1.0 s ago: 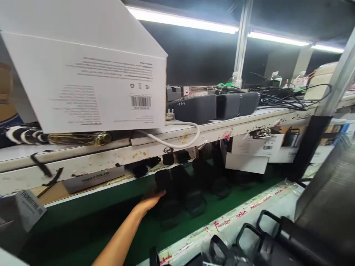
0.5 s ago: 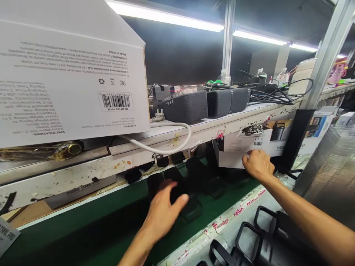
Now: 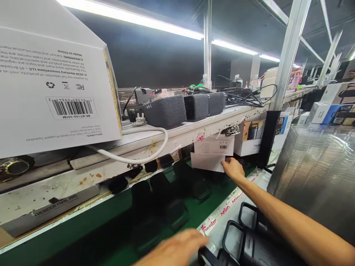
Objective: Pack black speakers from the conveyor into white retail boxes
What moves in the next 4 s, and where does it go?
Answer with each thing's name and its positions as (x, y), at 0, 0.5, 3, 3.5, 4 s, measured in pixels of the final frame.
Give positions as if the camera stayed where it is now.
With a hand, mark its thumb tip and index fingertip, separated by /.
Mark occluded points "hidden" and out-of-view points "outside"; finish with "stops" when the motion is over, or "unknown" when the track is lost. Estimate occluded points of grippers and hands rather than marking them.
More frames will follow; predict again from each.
white retail box: (212, 153) (204, 151) (224, 150) hidden hidden
left hand: (205, 258)/(206, 225) (175, 178)/(172, 178) unknown
right hand: (224, 160)/(227, 159) (215, 163)/(213, 156) outside outside unknown

